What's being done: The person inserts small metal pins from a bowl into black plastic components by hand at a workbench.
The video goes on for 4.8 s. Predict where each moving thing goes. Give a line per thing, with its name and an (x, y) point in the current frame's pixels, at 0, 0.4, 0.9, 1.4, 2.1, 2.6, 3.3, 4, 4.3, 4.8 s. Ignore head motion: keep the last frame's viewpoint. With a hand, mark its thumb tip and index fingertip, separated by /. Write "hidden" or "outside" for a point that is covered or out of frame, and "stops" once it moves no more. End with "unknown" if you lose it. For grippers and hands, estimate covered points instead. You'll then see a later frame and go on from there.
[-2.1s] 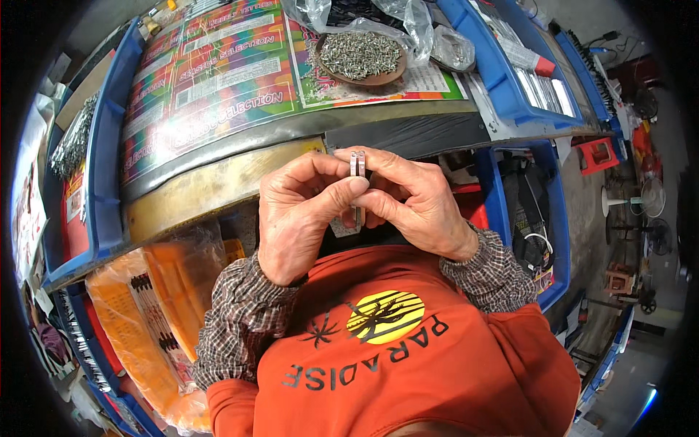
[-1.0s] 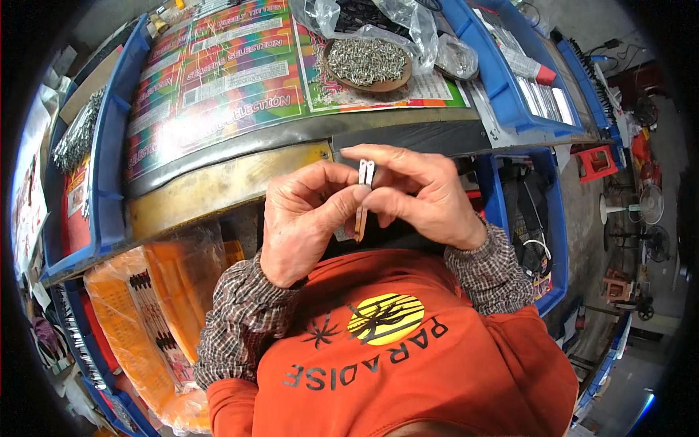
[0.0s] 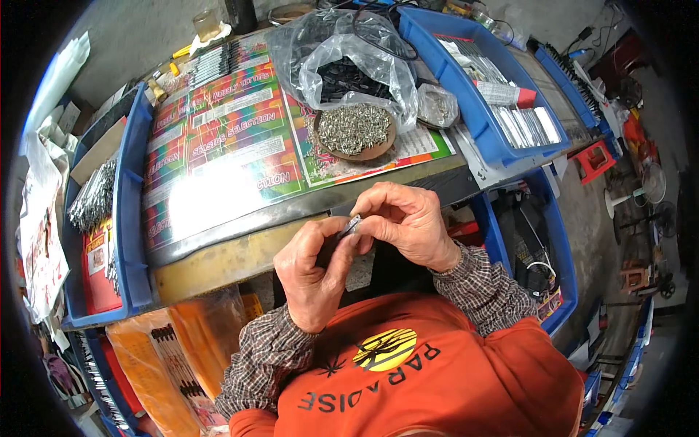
pair of silver metal compass legs: (349, 227) (336, 223) (330, 227) (330, 226) (327, 227) (325, 233) (348, 252) (348, 270) (352, 280) hidden
black plastic compass head: hidden hidden hidden hidden hidden (366, 81) (379, 228) (368, 257) (368, 270) (371, 274)
left hand: (347, 235)/(343, 223) (329, 235)/(328, 223) (320, 238)/(319, 225) (322, 239)/(321, 224) (319, 238)/(317, 227) (318, 244)/(315, 235) (344, 261)/(342, 252) (355, 273)/(353, 263) (356, 280)/(356, 271) (359, 287)/(358, 277)
right hand: (359, 226)/(354, 215) (375, 126)/(371, 123) (336, 88)/(335, 80) (343, 86)/(338, 78) (363, 83)/(353, 74) (367, 90)/(368, 80) (393, 222)/(384, 215) (378, 242)/(367, 240) (380, 256)/(370, 253) (375, 280)/(370, 266)

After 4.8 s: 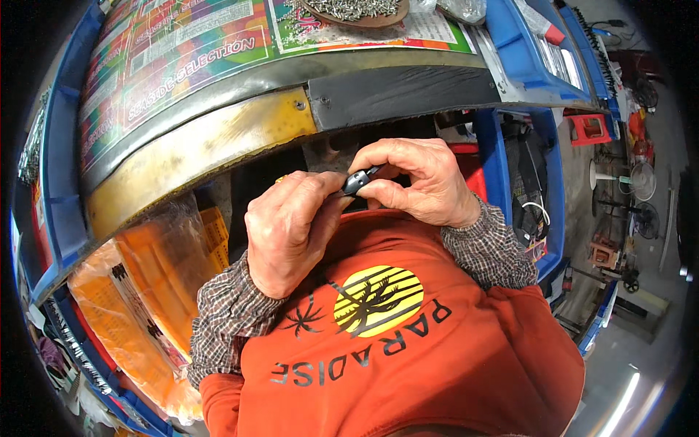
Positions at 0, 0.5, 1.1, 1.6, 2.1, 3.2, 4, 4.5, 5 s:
black plastic compass head: (357, 181) (357, 188) (357, 185) (347, 155) (305, 135) (311, 142) (325, 156) (323, 157) (336, 149)
left hand: (338, 198)/(340, 184) (339, 202)/(338, 192) (339, 197)/(339, 186) (327, 174)/(327, 152) (282, 158)/(281, 138) (294, 165)/(288, 147) (314, 176)/(314, 153) (313, 174)/(312, 154) (321, 167)/(326, 142)
right hand: (362, 189)/(356, 170) (358, 196)/(356, 179) (358, 193)/(355, 174) (377, 131)/(374, 111) (368, 38)/(367, 17) (363, 56)/(364, 49) (339, 146)/(339, 133) (339, 163)/(340, 148) (346, 138)/(343, 142)

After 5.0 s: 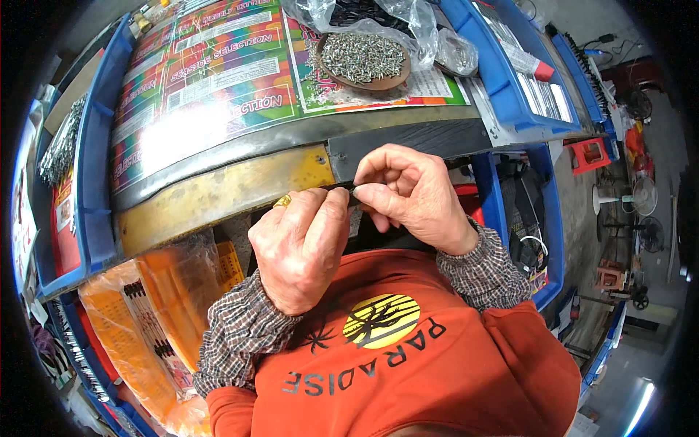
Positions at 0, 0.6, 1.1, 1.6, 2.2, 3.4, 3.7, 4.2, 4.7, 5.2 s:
black plastic compass head: (352, 197) (354, 187) (329, 172) (325, 174) (320, 177) (335, 193) (333, 192) (335, 183) (338, 184) (318, 152)
left hand: (339, 212)/(344, 191) (339, 201)/(343, 179) (311, 192)/(312, 173) unknown
right hand: (360, 188)/(357, 191) (355, 175)/(349, 184) (374, 95)/(374, 81) (367, 93)/(368, 80) (363, 90)/(366, 83) (348, 192)/(352, 184) (348, 196)/(349, 186) (353, 186)/(350, 172) (341, 183)/(335, 180) (365, 150)/(359, 124)

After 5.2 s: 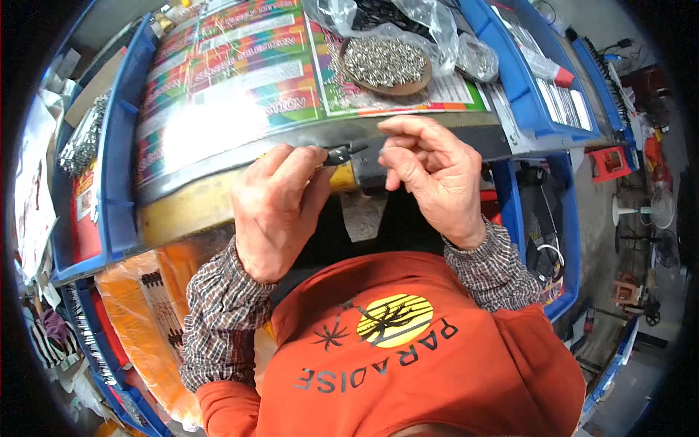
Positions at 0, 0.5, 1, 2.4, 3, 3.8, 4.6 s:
black plastic compass head: (339, 155) (225, 50) (234, 17) hidden hidden hidden hidden
left hand: (316, 168)/(317, 156) (222, 57)/(213, 55) (220, 24)/(222, 15) (247, 38)/(248, 33) (93, 145)/(95, 143) (95, 192)/(87, 197) (69, 164)/(69, 159)
right hand: (384, 154)/(379, 129) (379, 148)/(377, 133) (378, 161)/(376, 146) (605, 241)/(409, 231) (518, 306)/(238, 409) (472, 335)/(342, 214) (550, 88)/(548, 80)

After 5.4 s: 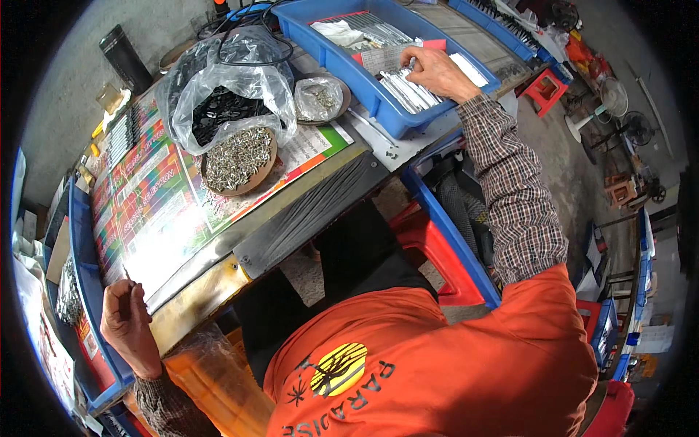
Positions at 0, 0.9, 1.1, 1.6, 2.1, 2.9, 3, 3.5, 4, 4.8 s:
silver metal compass leg with point: (128, 277) (232, 275) (246, 281) (251, 284) (255, 281) (256, 278) (256, 277) (268, 298) (254, 268) (233, 265)
silver metal compass leg: (413, 66) (314, 211) (279, 262) (264, 278) (265, 275) (261, 276) (261, 275) (273, 298) (257, 269) (237, 269)
left hand: (133, 286)/(131, 288) (240, 286)/(233, 273) (252, 284)/(246, 269) (252, 284)/(249, 272) (256, 285)/(257, 273) (257, 287)/(259, 274) unknown
right hand: (408, 76)/(407, 65) (313, 227)/(309, 220) (284, 282)/(256, 254) (270, 295)/(241, 255) (272, 295)/(245, 259) (268, 294)/(242, 259) (266, 295)/(240, 260) (271, 290)/(253, 276) (254, 268)/(249, 258) (245, 103)/(244, 98)

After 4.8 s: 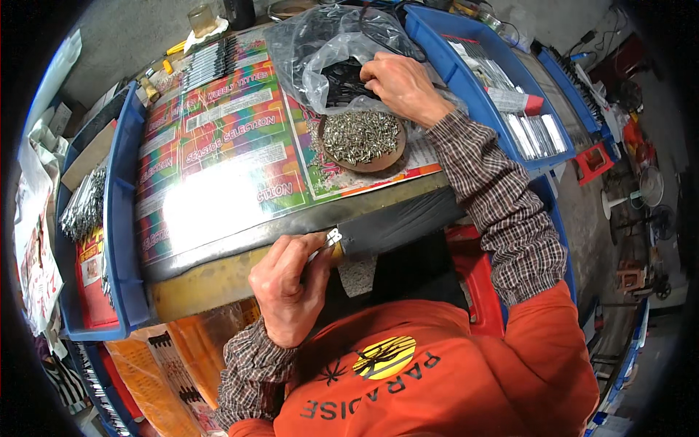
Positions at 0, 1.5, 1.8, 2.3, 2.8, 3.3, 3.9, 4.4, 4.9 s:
silver metal compass leg with point: (329, 238) (342, 255) (351, 265) (354, 272) (352, 288) hidden hidden hidden hidden
silver metal compass leg: (332, 243) (345, 259) (354, 268) (357, 276) (355, 290) hidden hidden hidden hidden
black plastic compass head: hidden (384, 219) (382, 244) (375, 257) (371, 275) (376, 285) (380, 294) (381, 294) (382, 287)
left hand: (320, 251)/(319, 241) (337, 265)/(337, 255) (346, 275)/(346, 264) (350, 280)/(350, 270) (357, 290)/(356, 280) (361, 298)/(362, 291) (364, 306)/(365, 297) (364, 305)/(365, 297) (365, 297)/(366, 288)
right hand: (368, 83)/(367, 78) (389, 228)/(382, 204) (383, 248)/(381, 235) (383, 245)/(378, 242) (375, 258)/(372, 262) (380, 289)/(371, 279) (385, 299)/(375, 288) (383, 303)/(377, 291) (385, 293)/(378, 278)

